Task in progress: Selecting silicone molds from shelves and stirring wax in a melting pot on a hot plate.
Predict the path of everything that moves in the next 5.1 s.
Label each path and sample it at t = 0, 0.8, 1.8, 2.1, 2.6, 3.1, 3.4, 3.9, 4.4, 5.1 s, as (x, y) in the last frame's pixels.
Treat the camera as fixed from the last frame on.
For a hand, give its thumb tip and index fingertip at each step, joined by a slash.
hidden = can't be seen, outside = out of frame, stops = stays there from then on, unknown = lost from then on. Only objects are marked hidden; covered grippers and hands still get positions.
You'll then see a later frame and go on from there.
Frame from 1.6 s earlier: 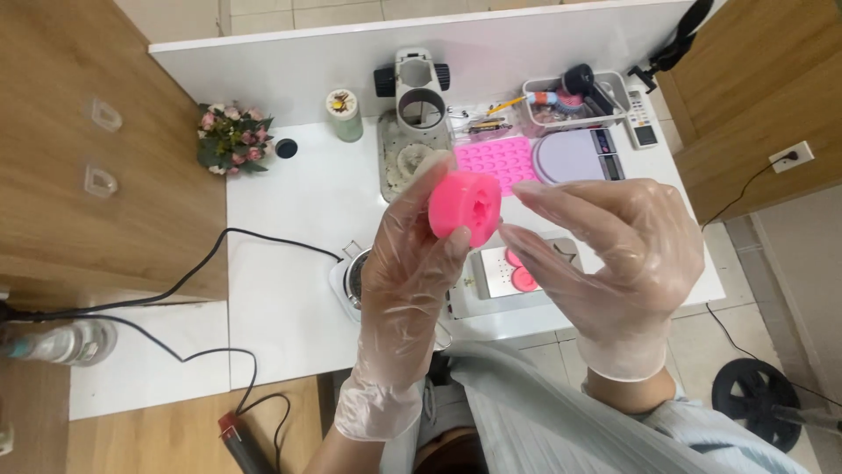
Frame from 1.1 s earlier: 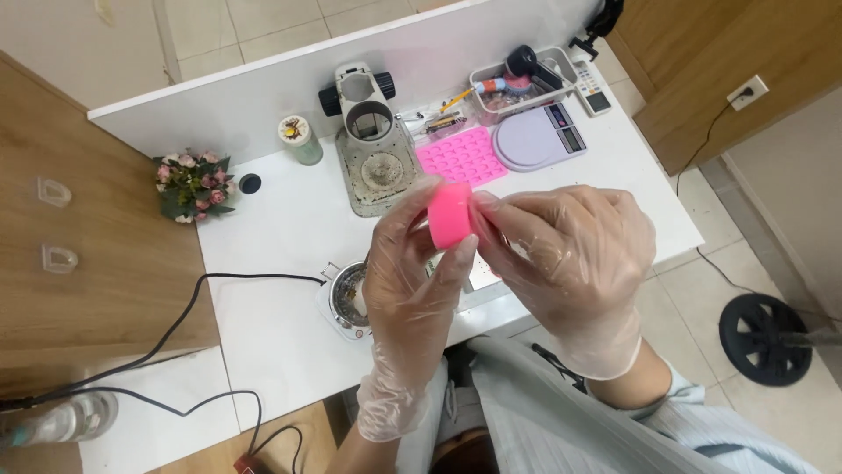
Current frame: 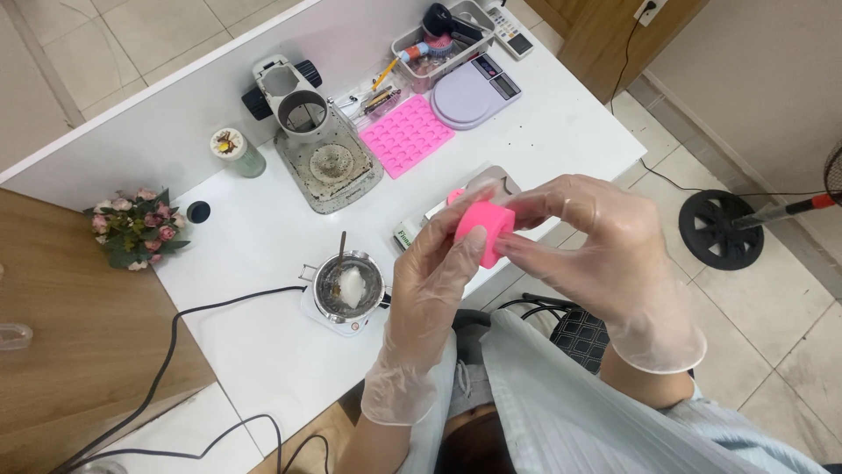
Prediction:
small pink round mold with deep cavity: (484, 232) (488, 227) (501, 197) (489, 234) (439, 200) (445, 200) (445, 197) hidden hidden hidden
left hand: (478, 236)/(485, 192) (443, 200)/(495, 200) (474, 195)/(487, 182) (471, 255)/(463, 248) (454, 255)/(455, 248) (444, 250)/(444, 244) (428, 251)/(433, 243) (364, 303)/(372, 280) outside outside
right hand: (499, 245)/(511, 209) (506, 232)/(517, 224) (502, 223)/(506, 176) (490, 251)/(497, 225) (443, 220)/(438, 190) (452, 220)/(445, 189) (485, 198)/(479, 155) (383, 174)/(371, 158) (293, 372)/(272, 375) outside

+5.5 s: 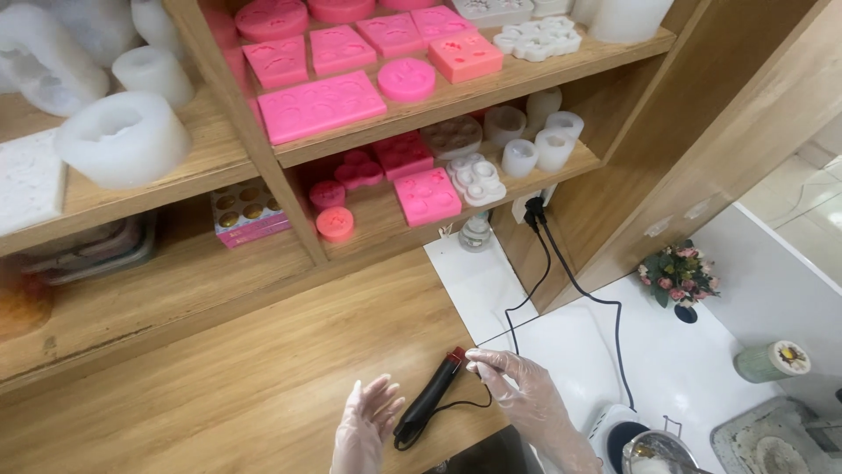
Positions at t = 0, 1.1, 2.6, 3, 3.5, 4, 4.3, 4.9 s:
left hand: (353, 387)/(384, 379) (361, 359)/(388, 348) (344, 374)/(364, 366) (355, 356)/(375, 349) (356, 384)/(373, 372) (359, 410)/(376, 393) (377, 400)/(392, 387) (369, 384)/(386, 373)
right hand: (480, 366)/(472, 359) (536, 309)/(523, 293) (396, 197)/(389, 190) (443, 165)/(396, 122) (395, 122)/(412, 96) (400, 124)/(410, 100) (416, 142)/(425, 113) (385, 122)/(400, 66)

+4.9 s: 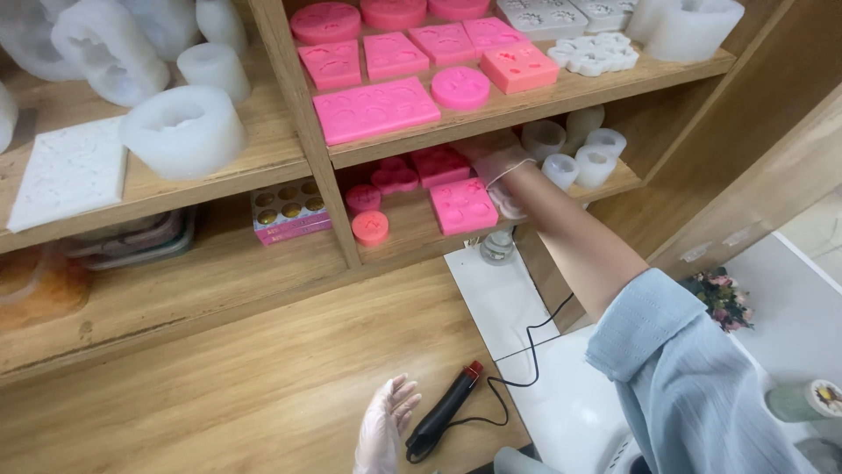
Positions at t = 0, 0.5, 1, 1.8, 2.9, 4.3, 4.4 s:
large pink round flower mold: hidden (500, 236) (595, 362) outside outside (525, 434) (492, 426)
left hand: (386, 386)/(403, 377) (456, 356)/(471, 345) (563, 366)/(577, 354) outside outside (510, 437)/(513, 438) (475, 426)/(478, 430)
right hand: (426, 128)/(445, 76) (469, 266)/(517, 206) (564, 389)/(622, 326) outside outside (528, 473)/(566, 414) (494, 464)/(528, 405)

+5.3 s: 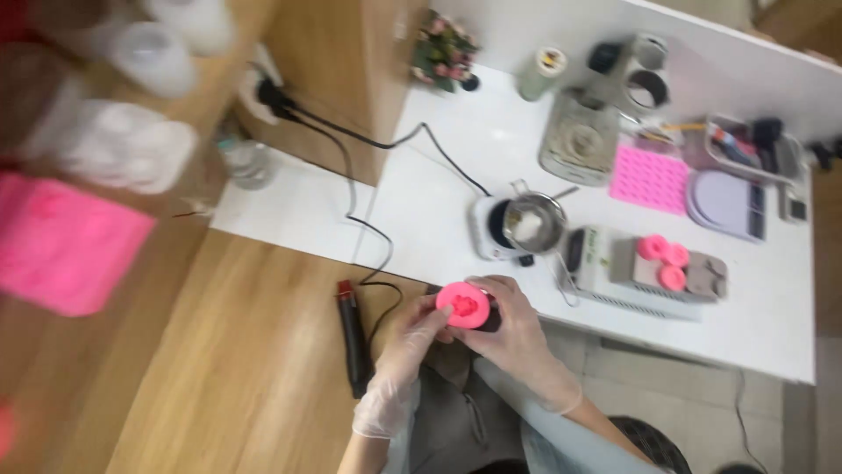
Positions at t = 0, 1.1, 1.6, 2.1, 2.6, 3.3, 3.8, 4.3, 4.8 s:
small pink round mold with snowflake pattern: (675, 254) (675, 254) (675, 254) (675, 254) (675, 254) (675, 254) (675, 254) (680, 241) (685, 228)
large pink round flower mold: (462, 305) (678, 289) (681, 281) (663, 281) (656, 273) (582, 167) (598, 156) stops
left hand: (446, 310)/(450, 303) (662, 294)/(640, 288) (665, 284)/(646, 273) (648, 284)/(631, 281) (638, 275)/(626, 276) (580, 170)/(577, 177) (638, 165)/(635, 171) (577, 295)/(567, 303) (561, 274)/(567, 279)
right hand: (462, 331)/(475, 280) (708, 306)/(722, 274) (699, 300)/(719, 277) (705, 300)/(727, 265) (735, 280)/(762, 251) (750, 261)/(757, 237) (719, 254)/(730, 222) (671, 260)/(670, 224) (668, 260)/(668, 222)

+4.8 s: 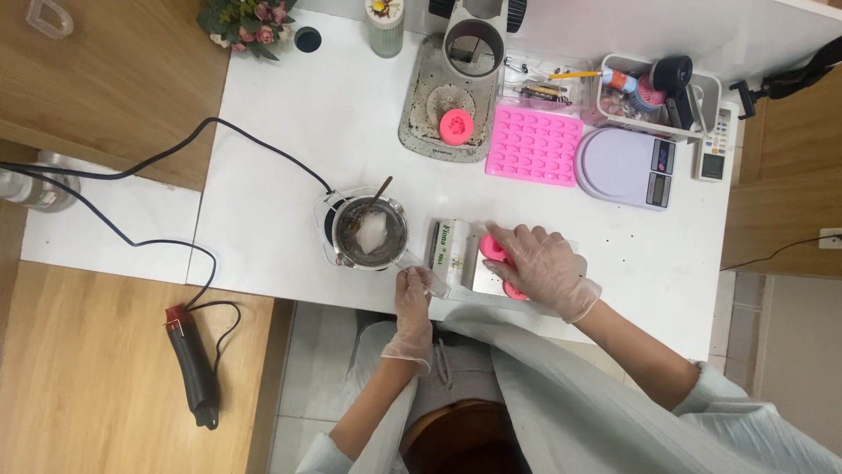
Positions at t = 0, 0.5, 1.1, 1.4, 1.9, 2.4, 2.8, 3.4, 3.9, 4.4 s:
small pink round mold with deep cavity: (492, 246) (510, 199) (464, 88) (466, 95) stops
small pink round mold with snowflake pattern: (526, 226) (526, 208) (496, 138) (484, 110) stops
small shallow pink round mold: (516, 290) (516, 290) (516, 290) (516, 290) (522, 283) (512, 256) (439, 133) (438, 122) (446, 104) (436, 114)
steel melting pot with wire handle: (368, 232) (364, 234) (362, 247) (366, 238) (366, 233) (366, 232) (366, 238) (374, 265) (384, 245) (370, 247)
left hand: (413, 270)/(424, 272) (390, 283)/(402, 285) (384, 301)/(395, 298) (391, 288)/(399, 286) (394, 277)/(410, 276) (386, 283)/(401, 282) (372, 292)/(385, 287) (357, 333)/(351, 330) (420, 315)/(419, 312) (408, 304)/(410, 301)
right hand: (489, 267)/(491, 224) (503, 217)/(511, 181) (454, 94)/(472, 71) (507, 121)/(515, 104) (514, 306)/(516, 265) (499, 274)/(512, 255) (439, 146)/(444, 122) (443, 131)/(445, 98) (455, 129)/(461, 82) (567, 252)/(564, 215)

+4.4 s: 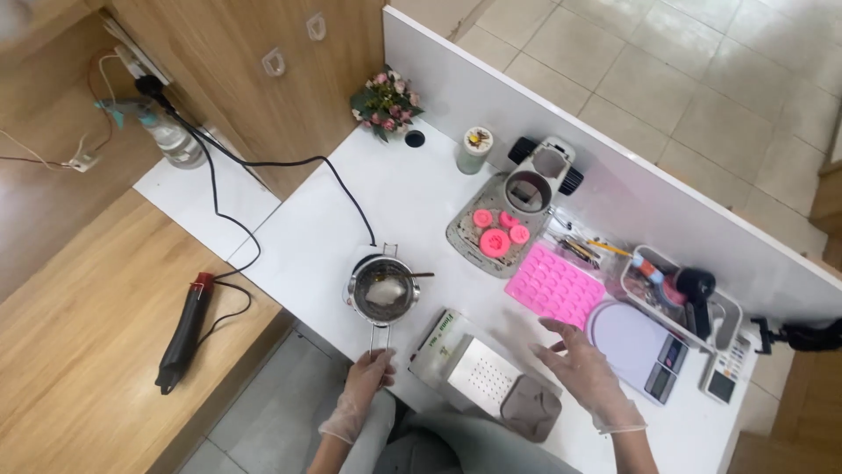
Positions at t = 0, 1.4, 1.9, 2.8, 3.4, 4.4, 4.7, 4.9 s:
steel melting pot with wire handle: (383, 288) (370, 287) (378, 287) (374, 281) stops
small metal stirring spoon: (414, 275) (414, 275) (398, 285) (398, 282) (387, 287) (380, 281) stops
left hand: (387, 352)/(390, 355) (359, 345)/(373, 341) (368, 344)/(363, 332) (362, 337)/(351, 308) stops
right hand: (535, 353)/(545, 325) (443, 374)/(464, 348) (402, 276)/(398, 273) (409, 272)/(400, 278) (395, 285)/(395, 285) (385, 276)/(388, 277) (391, 268)/(390, 273) (383, 265)/(387, 269)

